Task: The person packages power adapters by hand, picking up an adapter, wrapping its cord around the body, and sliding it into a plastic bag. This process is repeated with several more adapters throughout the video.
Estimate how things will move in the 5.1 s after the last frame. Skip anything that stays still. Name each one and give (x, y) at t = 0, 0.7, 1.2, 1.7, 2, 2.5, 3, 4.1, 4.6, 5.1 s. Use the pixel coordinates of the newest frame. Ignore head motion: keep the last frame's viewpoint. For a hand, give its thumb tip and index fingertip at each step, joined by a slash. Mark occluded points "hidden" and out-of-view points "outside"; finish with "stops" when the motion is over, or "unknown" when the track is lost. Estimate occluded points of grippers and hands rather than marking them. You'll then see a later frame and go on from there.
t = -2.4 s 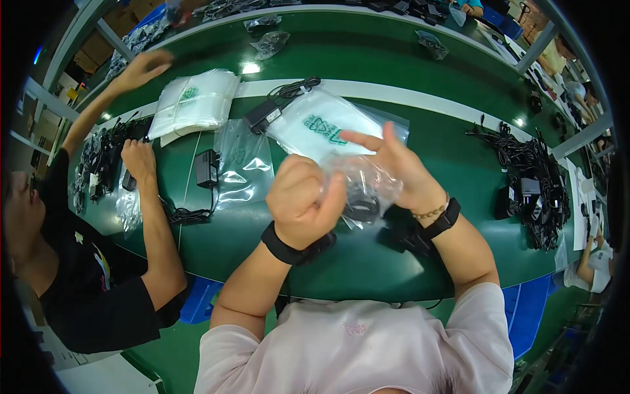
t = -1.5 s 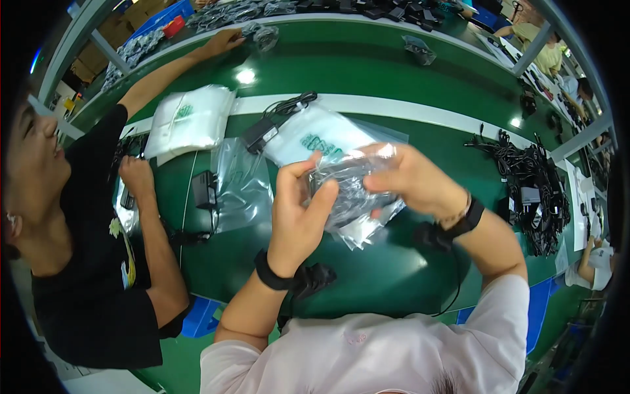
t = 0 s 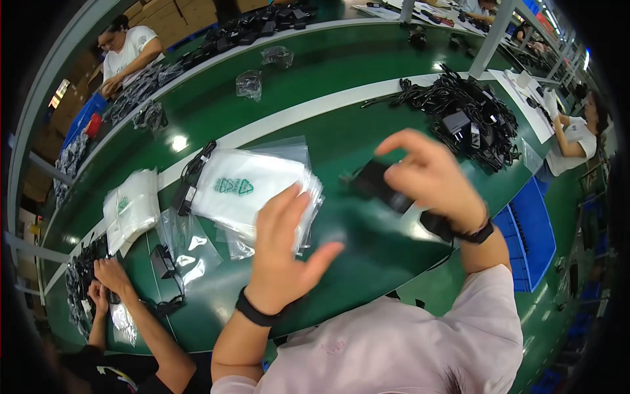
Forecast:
black power adapter with cord: (382, 185) (225, 219) (258, 221) (222, 260) (256, 242) (253, 226) (365, 79) (302, 149) (291, 169) (295, 176)
left hand: (319, 236)/(304, 197) (223, 223)/(211, 186) (257, 211)/(248, 195) (259, 240)/(214, 235) (286, 244)/(252, 222) (273, 218)/(247, 205) (299, 201)/(275, 182) (269, 199)/(266, 199) (281, 200)/(275, 194) (277, 202)/(278, 203)
right hand: (395, 175)/(389, 152) (319, 185)/(310, 178) (284, 212)/(269, 183) (288, 226)/(275, 222) (286, 188)/(272, 188) (273, 241)/(260, 205) (371, 89)/(354, 79) (309, 146)/(294, 137) (305, 157)/(288, 165) (307, 161)/(282, 170)

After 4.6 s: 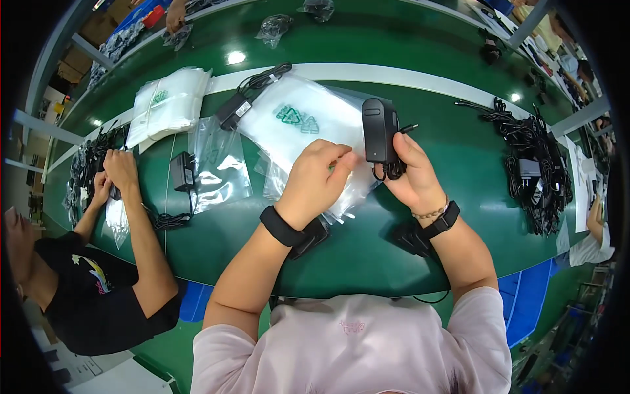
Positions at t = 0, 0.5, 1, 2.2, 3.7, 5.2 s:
black power adapter with cord: (380, 133) (384, 143) (392, 136) (360, 155) (297, 128) (286, 144)
clear plastic bag with green logo: (317, 143) (319, 144) (321, 143) (334, 151) (280, 132) (300, 137)
left hand: (350, 159)/(345, 149) (347, 159)/(345, 160) (356, 169)/(344, 166) (365, 164)/(360, 159) (354, 177)/(358, 177) (297, 143)/(302, 122)
right hand: (402, 128)/(377, 127) (407, 136)/(370, 129) (418, 139)/(380, 127) (359, 171)/(354, 145) (317, 145)/(311, 106) (331, 147)/(314, 117)

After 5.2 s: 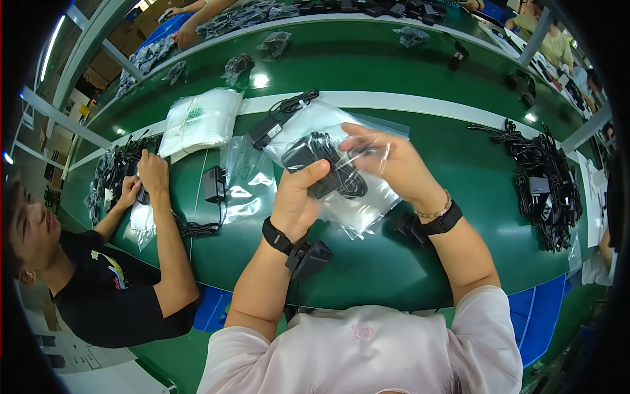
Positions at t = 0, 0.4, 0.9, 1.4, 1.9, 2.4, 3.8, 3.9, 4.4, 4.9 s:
black power adapter with cord: (315, 163) (320, 165) (306, 159) (292, 157) (322, 159) (336, 174) (449, 60) (440, 67) (438, 63) (430, 51)
clear plastic bag with green logo: (327, 158) (322, 158) (316, 152) (308, 144) (343, 149) (334, 170) (449, 60) (440, 67) (438, 63) (430, 51)
black power adapter with cord: (457, 58) (457, 58) (457, 58) (457, 58) (457, 58) (457, 58) (457, 58) (457, 58) (375, 11) (365, 199)
left hand: (325, 162)/(329, 144) (338, 170)/(333, 146) (323, 158)/(320, 142) (304, 155)/(307, 139) (334, 164)/(324, 135) (334, 174)/(332, 165) (324, 182)/(315, 172) (321, 183)/(312, 173) (333, 185)/(326, 175) (399, 219)/(363, 139)
right hand: (354, 167)/(340, 140) (356, 155)/(345, 138) (361, 150)/(347, 132) (422, 114)/(420, 83) (367, 147)/(354, 137) (354, 158)/(342, 154) (446, 72)/(443, 56) (436, 72)/(435, 54) (408, 48)/(412, 40) (377, 205)/(383, 147)

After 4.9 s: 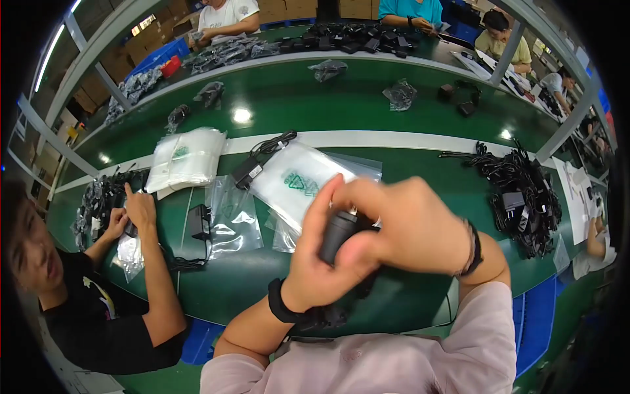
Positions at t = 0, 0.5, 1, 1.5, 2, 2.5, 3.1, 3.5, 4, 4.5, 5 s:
black power adapter with cord: (341, 234) (259, 194) (324, 219) (333, 224) (310, 219) (313, 220) (305, 223) (276, 217) (301, 228) (326, 199) (419, 132)
clear plastic bag with green logo: (305, 185) (305, 185) (305, 185) (305, 185) (305, 185) (305, 185) (305, 185) (305, 185) (305, 185) (305, 185) (319, 196)
left hand: (367, 251)/(333, 183) (237, 180)/(254, 164) (325, 206)/(326, 194) (346, 219)/(337, 203) (324, 215)/(312, 194) (327, 216)/(315, 196) (322, 220)/(308, 190) (306, 226)/(276, 185) (323, 230)/(308, 195) (346, 203)/(331, 167) (336, 210)/(325, 207)
right hand: (347, 240)/(351, 189) (351, 199)/(339, 180) (347, 193)/(331, 185) (354, 189)/(333, 183) (340, 214)/(330, 190) (343, 209)/(336, 188) (335, 229)/(321, 201) (344, 222)/(337, 188) (342, 202)/(327, 198) (339, 219)/(340, 189) (430, 142)/(422, 129)

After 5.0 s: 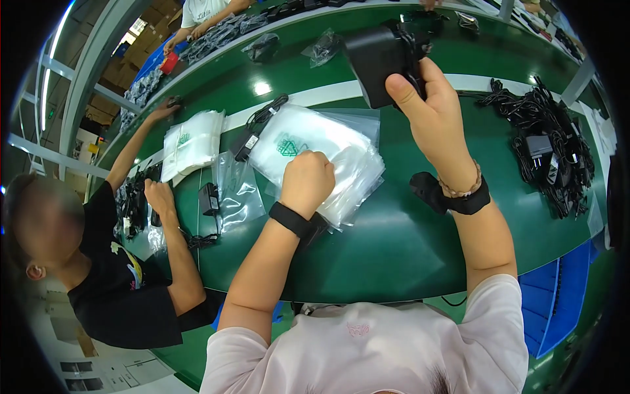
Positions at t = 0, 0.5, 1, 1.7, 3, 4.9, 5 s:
black power adapter with cord: (382, 64) (346, 109) (344, 106) (325, 133) (329, 162) (258, 128) (260, 128)
clear plastic bag with green logo: (315, 156) (314, 156) (305, 157) (295, 156) (293, 161) (225, 126) (223, 130)
left hand: (333, 168)/(321, 166) (333, 164)/(316, 171) (339, 167)/(319, 170) (306, 150)/(299, 154) (323, 164)/(321, 154) (279, 177)/(273, 177) (286, 178)/(280, 179)
right hand: (393, 73)/(390, 62) (361, 100)/(344, 114) (364, 103)/(338, 115) (332, 137)/(338, 119) (327, 172)/(317, 140) (267, 138)/(259, 114) (267, 142)/(260, 116)

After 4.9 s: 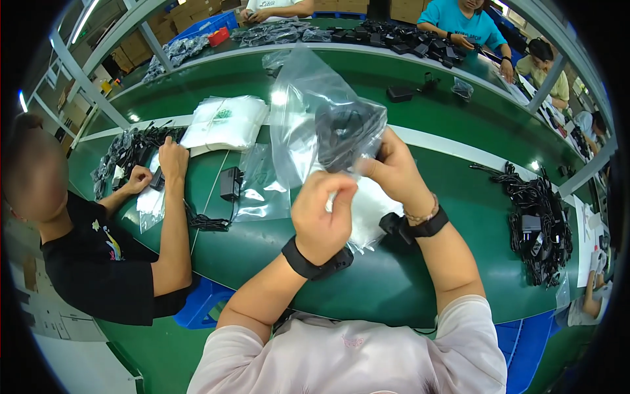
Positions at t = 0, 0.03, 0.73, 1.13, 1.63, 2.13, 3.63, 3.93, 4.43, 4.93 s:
black power adapter with cord: (348, 134) (349, 135) (330, 130) (309, 155) (307, 167) (306, 168) (325, 177) (322, 170) (365, 187) hidden
clear plastic bag with green logo: (323, 118) (316, 121) (324, 136) (312, 159) (315, 170) (316, 172) (319, 168) (317, 165) (368, 182) hidden
left hand: (351, 184)/(347, 182) (357, 187)/(354, 185) (276, 138)/(268, 126) (324, 163)/(316, 138) (323, 177)/(319, 149) (319, 173)/(312, 146) (310, 174)/(308, 171) (299, 160)/(300, 156) (314, 164)/(324, 165) (285, 177)/(281, 171)
right hand: (356, 146)/(350, 123) (354, 150)/(350, 125) (347, 146)/(341, 122) (330, 174)/(328, 138) (335, 177)/(329, 148) (336, 166)/(329, 146) (334, 156)/(321, 159) (337, 151)/(326, 140) (380, 159)/(367, 154) (428, 98)/(430, 88)

